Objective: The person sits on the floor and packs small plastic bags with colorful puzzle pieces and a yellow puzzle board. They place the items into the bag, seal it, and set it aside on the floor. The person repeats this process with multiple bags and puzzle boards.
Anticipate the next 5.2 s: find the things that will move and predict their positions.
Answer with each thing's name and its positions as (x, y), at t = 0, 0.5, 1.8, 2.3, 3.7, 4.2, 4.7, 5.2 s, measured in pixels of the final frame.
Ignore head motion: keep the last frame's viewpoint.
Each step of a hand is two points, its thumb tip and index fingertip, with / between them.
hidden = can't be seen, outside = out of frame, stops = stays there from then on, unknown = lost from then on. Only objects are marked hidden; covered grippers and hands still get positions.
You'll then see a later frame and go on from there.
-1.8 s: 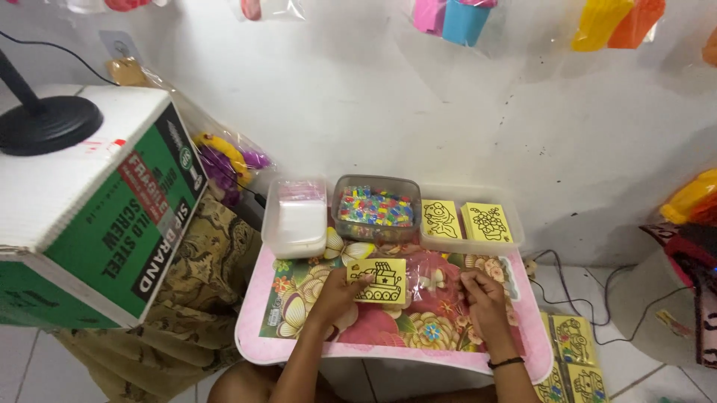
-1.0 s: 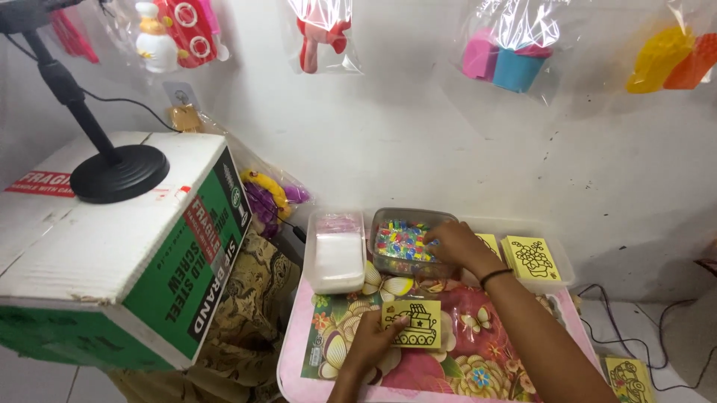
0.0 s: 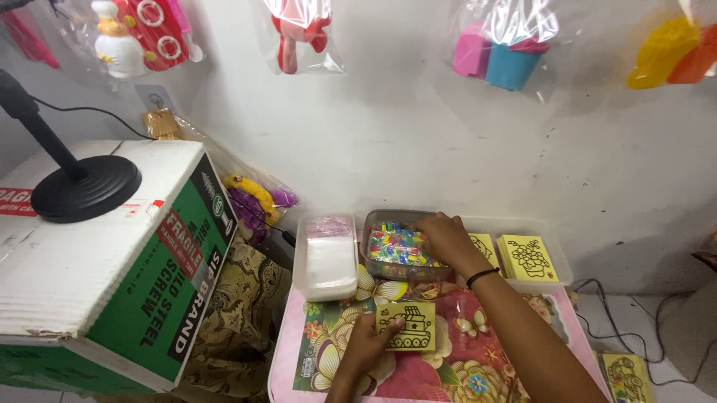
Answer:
yellow tank puzzle board in clear bag: (408, 326) (408, 329) (413, 336) (415, 339) (422, 355) stops
small packet of colorful pieces: (412, 232) (472, 270) (452, 333) (440, 334) (431, 341) (428, 340) stops
left hand: (400, 323)/(402, 329) (401, 328)/(401, 332) (410, 335)/(404, 348) (407, 340)/(406, 341) (418, 353)/(406, 366) (419, 354)/(403, 367) (415, 349)/(406, 357) (416, 352)/(411, 357)
right hand: (424, 245)/(415, 227) (477, 277)/(475, 269) (449, 337)/(452, 324) (445, 340)/(444, 321) (432, 349)/(441, 343) (431, 346)/(445, 349) (434, 354)/(440, 350) (438, 356)/(442, 347)

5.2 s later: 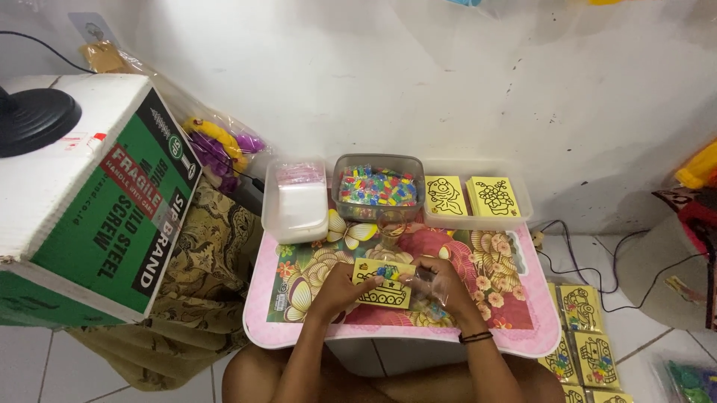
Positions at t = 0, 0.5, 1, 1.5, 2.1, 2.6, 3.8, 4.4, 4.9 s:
yellow tank puzzle board in clear bag: (383, 284) (385, 285) (386, 287) (388, 289) (388, 289) (389, 290) (379, 268) (376, 272) (375, 275)
small packet of colorful pieces: (387, 272) (384, 273) (383, 274) (381, 270) (378, 272) (380, 272) (365, 253) stops
left hand: (379, 283)/(374, 289) (381, 285)/(370, 295) (381, 285)/(370, 295) (380, 280)/(370, 296) (380, 281)/(369, 295) (374, 276)/(369, 293) (363, 259)/(370, 274) (363, 263)/(364, 280) (364, 265)/(367, 278)
right hand: (399, 286)/(404, 279) (399, 282)/(404, 280) (401, 281)/(403, 279) (402, 278)/(408, 279) (399, 282)/(405, 281) (402, 277)/(402, 269) (459, 243)/(435, 249) (430, 231)/(429, 219) (406, 239)/(398, 233)

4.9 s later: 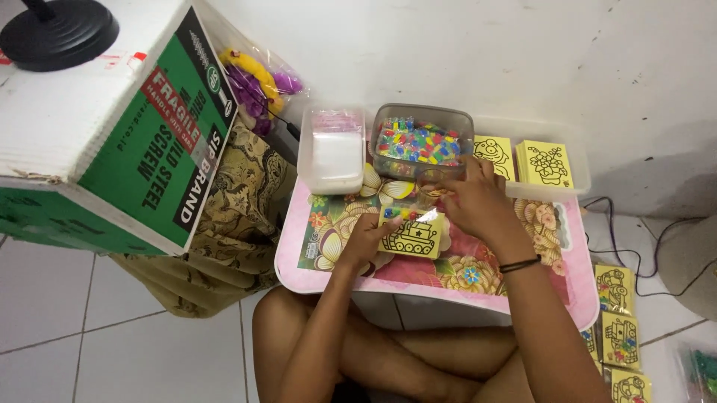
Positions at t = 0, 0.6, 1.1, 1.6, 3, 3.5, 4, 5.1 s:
left hand: (400, 222)/(401, 236) (401, 219)/(401, 233) (400, 221)/(400, 237) (396, 217)/(399, 234) (397, 212)/(401, 234) (406, 233)/(406, 236) stops
right hand: (449, 200)/(440, 192) (447, 196)/(438, 192) (450, 191)/(445, 185) (483, 176)/(480, 177) (429, 239)/(429, 230) (437, 234)/(437, 224) (434, 238)/(442, 229) (431, 238)/(433, 226)

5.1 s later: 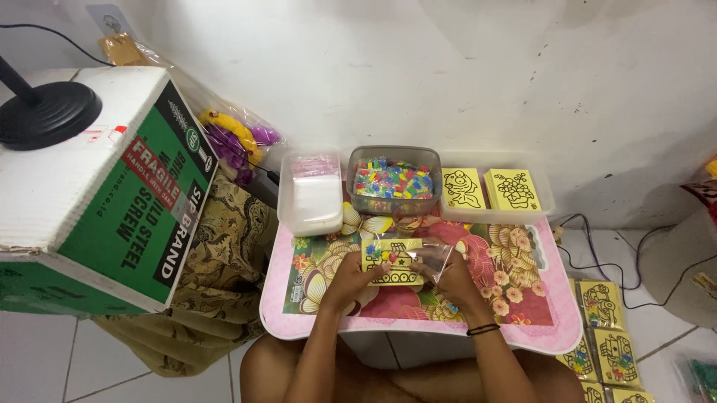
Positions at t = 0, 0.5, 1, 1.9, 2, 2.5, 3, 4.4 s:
yellow tank puzzle board in clear bag: (393, 262) (393, 264) (393, 262) (389, 256) (390, 255) (415, 269) (407, 276) (407, 281)
small packet of colorful pieces: (381, 254) (382, 256) (380, 252) (383, 246) (386, 248) (422, 284) (416, 293) (418, 295)
left hand: (387, 268)/(390, 266) (388, 269)/(389, 267) (387, 267)/(388, 268) (385, 260)/(384, 265) (387, 260)/(386, 270) (375, 248)/(392, 251) (392, 263)/(392, 254) (388, 258)/(389, 246)
right hand: (411, 269)/(411, 257) (411, 268)/(401, 259) (411, 261)/(399, 243) (418, 270)/(439, 221) (421, 266)/(446, 219) (441, 247)/(453, 216) (426, 259)/(441, 213) (419, 261)/(418, 248)

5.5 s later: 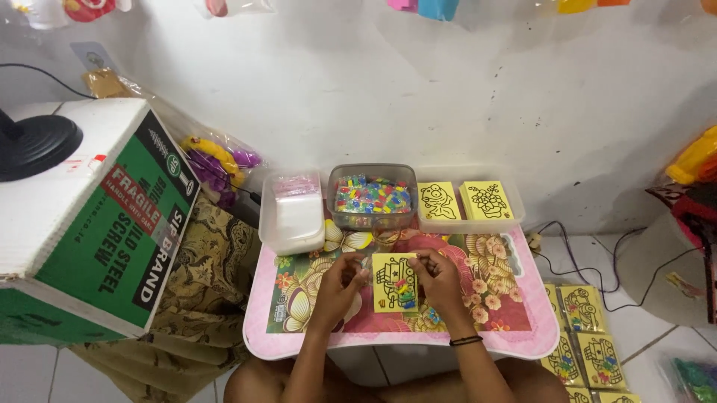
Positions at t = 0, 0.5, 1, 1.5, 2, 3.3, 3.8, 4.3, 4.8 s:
yellow tank puzzle board in clear bag: (394, 282) (403, 284) (403, 276) (411, 272) (493, 298) (635, 395) (623, 395) stops
small packet of colorful pieces: (404, 294) (407, 295) (407, 283) (419, 281) (501, 309) hidden hidden hidden hidden
right hand: (411, 259)/(409, 254) (415, 259)/(414, 246) (408, 270)/(420, 234) (420, 265)/(420, 258) (507, 291)/(504, 279) (637, 392)/(641, 383) outside/(634, 390) outside/(624, 387) (602, 401)/(603, 385)

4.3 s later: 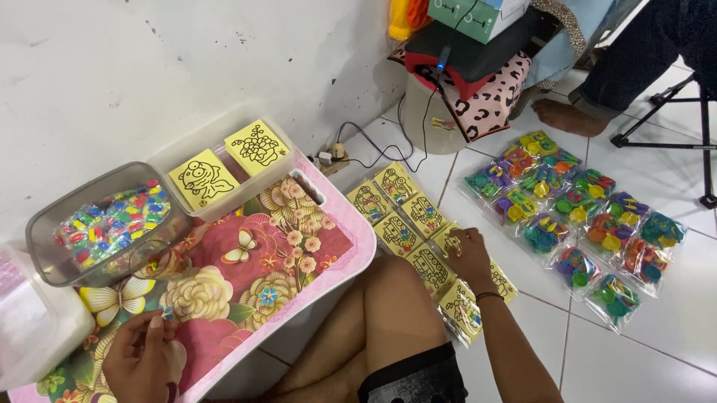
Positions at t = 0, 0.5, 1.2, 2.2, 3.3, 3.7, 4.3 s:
empty clear plastic bag: hidden hidden hidden hidden (33, 312) (52, 297) (32, 277)
left hand: (155, 323)/(158, 316) (155, 322)/(159, 316) (165, 321)/(167, 310) (159, 323)/(171, 315) (51, 324)/(45, 326) (104, 306)/(74, 312) (15, 272)/(12, 281)
right hand: (453, 250)/(451, 236) (444, 255)/(441, 242) (296, 268)/(287, 261) (219, 277)/(238, 277) (221, 234)/(240, 248) (223, 233)/(241, 249) (227, 228)/(243, 252)

